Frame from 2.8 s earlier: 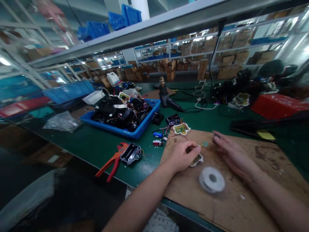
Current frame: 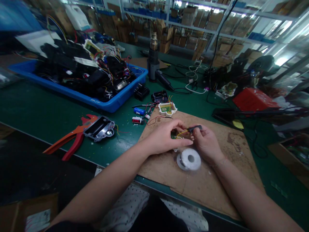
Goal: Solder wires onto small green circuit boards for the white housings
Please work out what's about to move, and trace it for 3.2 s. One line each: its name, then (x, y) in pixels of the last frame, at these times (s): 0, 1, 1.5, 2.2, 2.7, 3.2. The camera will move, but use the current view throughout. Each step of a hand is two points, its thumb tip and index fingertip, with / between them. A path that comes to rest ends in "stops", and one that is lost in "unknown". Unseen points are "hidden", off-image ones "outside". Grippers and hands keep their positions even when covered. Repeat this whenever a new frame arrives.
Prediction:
white housing with wired battery: (176, 139) (171, 145) (189, 135) (264, 94) (227, 128) (209, 149)
small green circuit board: hidden (194, 132) (190, 128) hidden (261, 123) (214, 151)
black heat-shrink sleeve: (195, 129) (185, 137) (205, 119) outside (238, 119) (203, 154)
left hand: (192, 142)/(187, 132) (184, 142)/(180, 129) (189, 134)/(186, 136) unknown
right hand: (192, 129)/(189, 129) (180, 143)/(178, 138) (176, 144)/(181, 142) unknown

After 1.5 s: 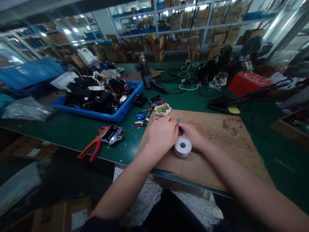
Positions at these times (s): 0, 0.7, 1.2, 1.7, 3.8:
white housing with wired battery: (173, 125) (194, 84) (208, 114) (199, 135) (204, 138)
small green circuit board: (179, 121) hidden (207, 103) (202, 136) hidden
black heat-shrink sleeve: (183, 110) (202, 38) (215, 104) (196, 140) (200, 132)
silver and black battery casing: (113, 135) (113, 135) (113, 135) (113, 135) (124, 136)
left hand: (178, 125)/(176, 128) outside/(220, 6) (223, 92)/(222, 96) (196, 136)/(199, 137) (127, 144)/(116, 132)
right hand: (172, 136)/(175, 134) (202, 54)/(199, 59) (211, 110)/(218, 106) (201, 150)/(202, 145) (208, 150)/(226, 131)

